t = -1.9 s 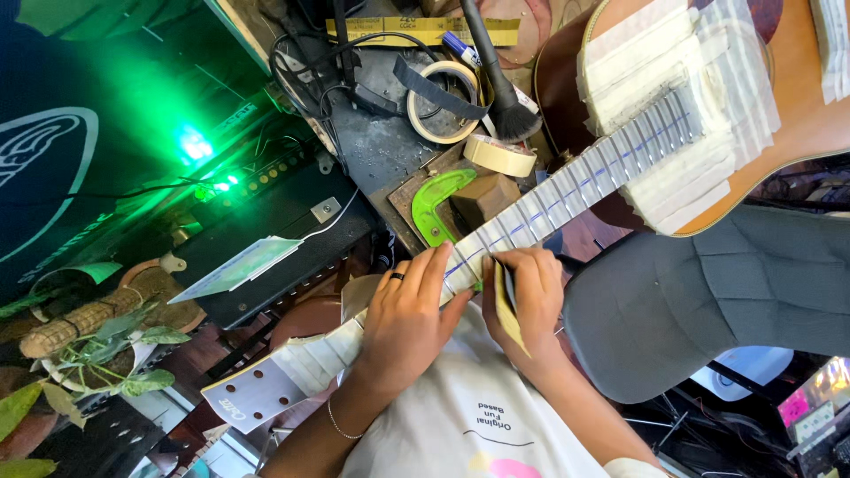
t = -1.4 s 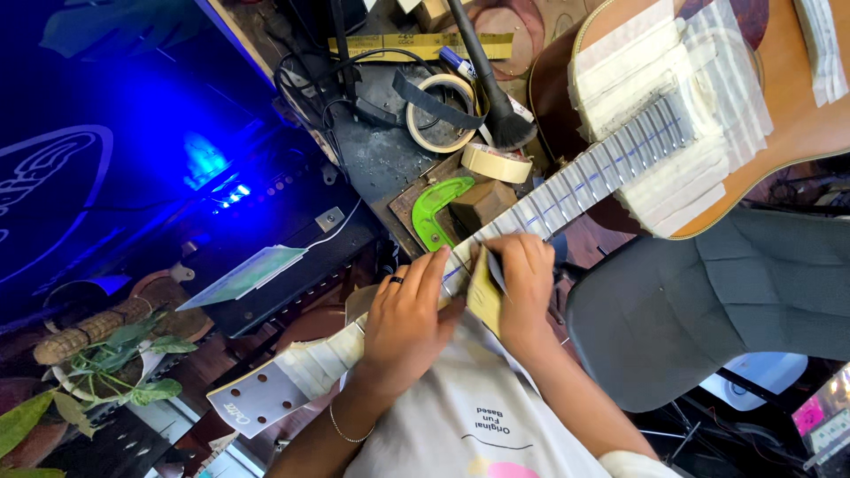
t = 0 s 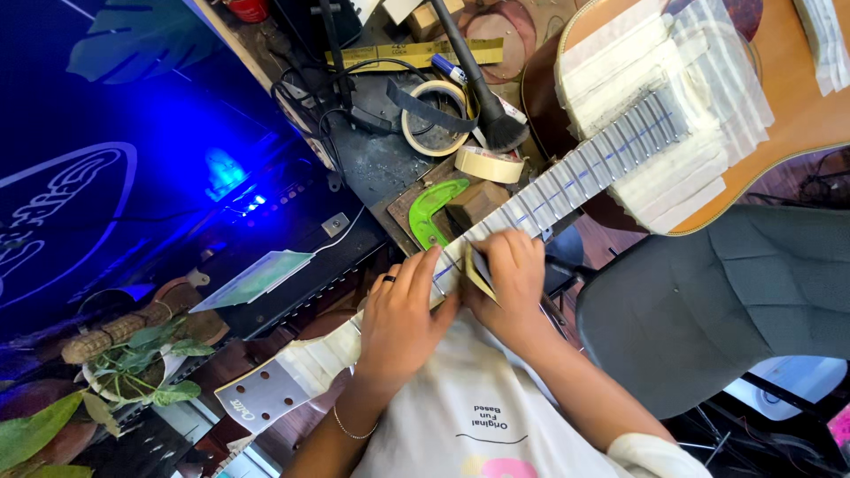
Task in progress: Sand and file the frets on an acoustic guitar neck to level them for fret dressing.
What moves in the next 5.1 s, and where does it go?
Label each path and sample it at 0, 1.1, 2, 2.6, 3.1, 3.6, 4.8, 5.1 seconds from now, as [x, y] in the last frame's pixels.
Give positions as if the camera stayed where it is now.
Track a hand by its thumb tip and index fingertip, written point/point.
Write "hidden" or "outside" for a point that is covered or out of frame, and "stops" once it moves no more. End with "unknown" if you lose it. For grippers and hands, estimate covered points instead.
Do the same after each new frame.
gray and yellow sandpaper strip: [478, 271] [484, 264] [464, 243] [502, 287] [512, 302] [503, 298] [518, 314] [452, 281]
right hand: [469, 259]/[478, 253] [464, 252]/[474, 249] [458, 252]/[472, 244] [474, 265]/[483, 263] [479, 269]/[485, 273] [481, 269]/[487, 273] [486, 277]/[492, 273] [461, 253]/[474, 244]

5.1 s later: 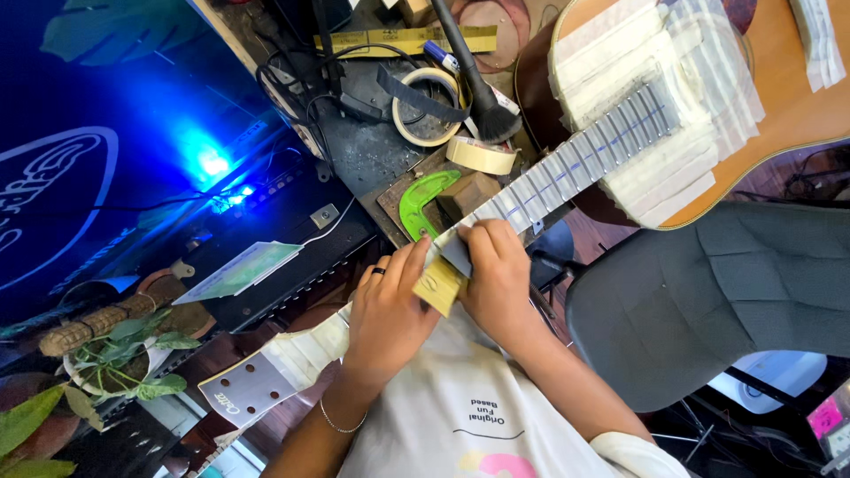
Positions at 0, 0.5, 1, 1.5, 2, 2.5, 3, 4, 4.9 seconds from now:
gray and yellow sandpaper strip: [444, 275] [444, 267] [455, 271] [507, 307] [479, 314] [511, 315] [527, 302] [497, 268] [499, 258]
right hand: [454, 246]/[466, 238] [463, 249]/[467, 239] [457, 248]/[468, 243] [487, 265]/[490, 262] [477, 269]/[480, 264] [479, 275]/[482, 269] [474, 264]/[480, 263] [458, 245]/[467, 247] [461, 242]/[468, 248]

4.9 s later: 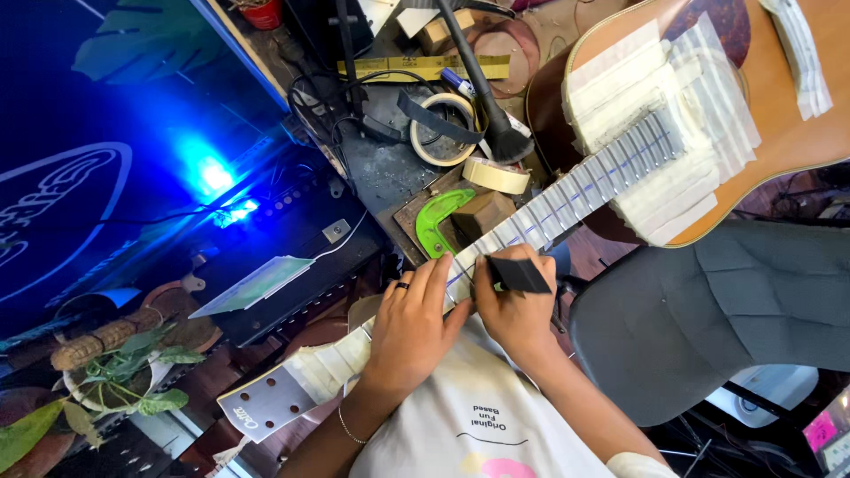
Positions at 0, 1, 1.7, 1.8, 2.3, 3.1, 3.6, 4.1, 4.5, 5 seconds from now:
gray and yellow sandpaper strip: [517, 275] [535, 332] [517, 324] [494, 302] [457, 255] [563, 323] [550, 318] [548, 330] [546, 324] [538, 333]
left hand: [464, 302]/[446, 257] [468, 299]/[446, 257] [468, 300]/[447, 257] [466, 301]/[445, 256] [463, 306]/[443, 259] [470, 302]/[444, 259] [491, 282]/[468, 247] [486, 286]/[466, 252] [430, 330]/[401, 297] [394, 359]/[362, 331]
right hand: [479, 259]/[486, 265] [501, 290]/[504, 282] [494, 286]/[500, 284] [485, 276]/[492, 273] [478, 267]/[483, 255] [513, 309]/[517, 311] [511, 315]/[513, 315] [509, 323]/[510, 324] [505, 320]/[508, 319] [499, 321]/[502, 321]

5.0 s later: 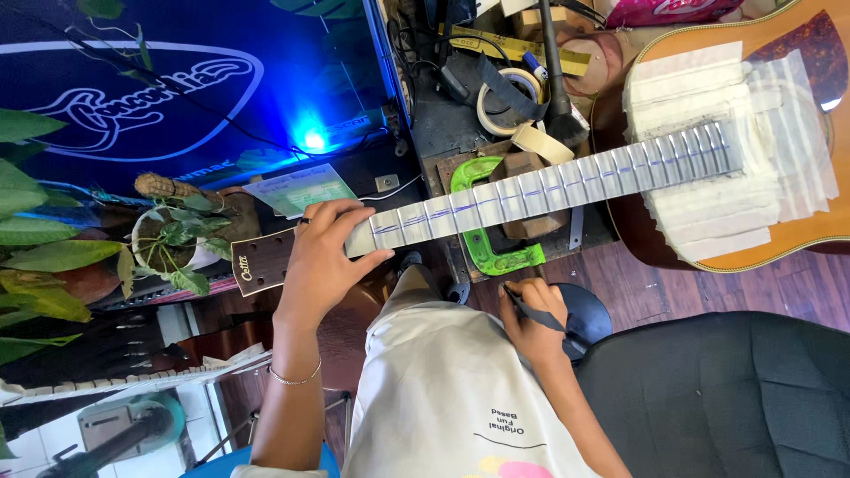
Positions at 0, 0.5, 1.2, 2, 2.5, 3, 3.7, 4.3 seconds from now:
left hand: [390, 254]/[373, 215] [483, 231]/[470, 186] [480, 228]/[471, 189] [431, 240]/[423, 203] [393, 250]/[383, 214] [370, 255]/[360, 222] stops

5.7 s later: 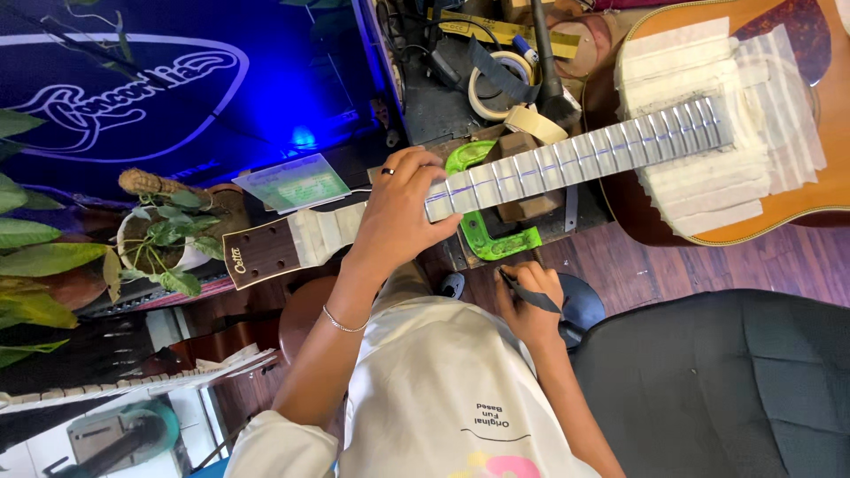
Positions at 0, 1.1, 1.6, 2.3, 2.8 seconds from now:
gray and yellow sandpaper strip: [534, 297] [587, 298] [583, 302] [561, 287] [562, 283]
left hand: [455, 218]/[442, 181] [522, 276]/[522, 253] [511, 277]/[509, 256] [504, 272]/[502, 253] [503, 269]/[502, 253]
right hand: [499, 274]/[503, 273] [536, 273]/[534, 274] [508, 296]/[529, 263] [557, 253]/[562, 236] [561, 189]/[559, 217]

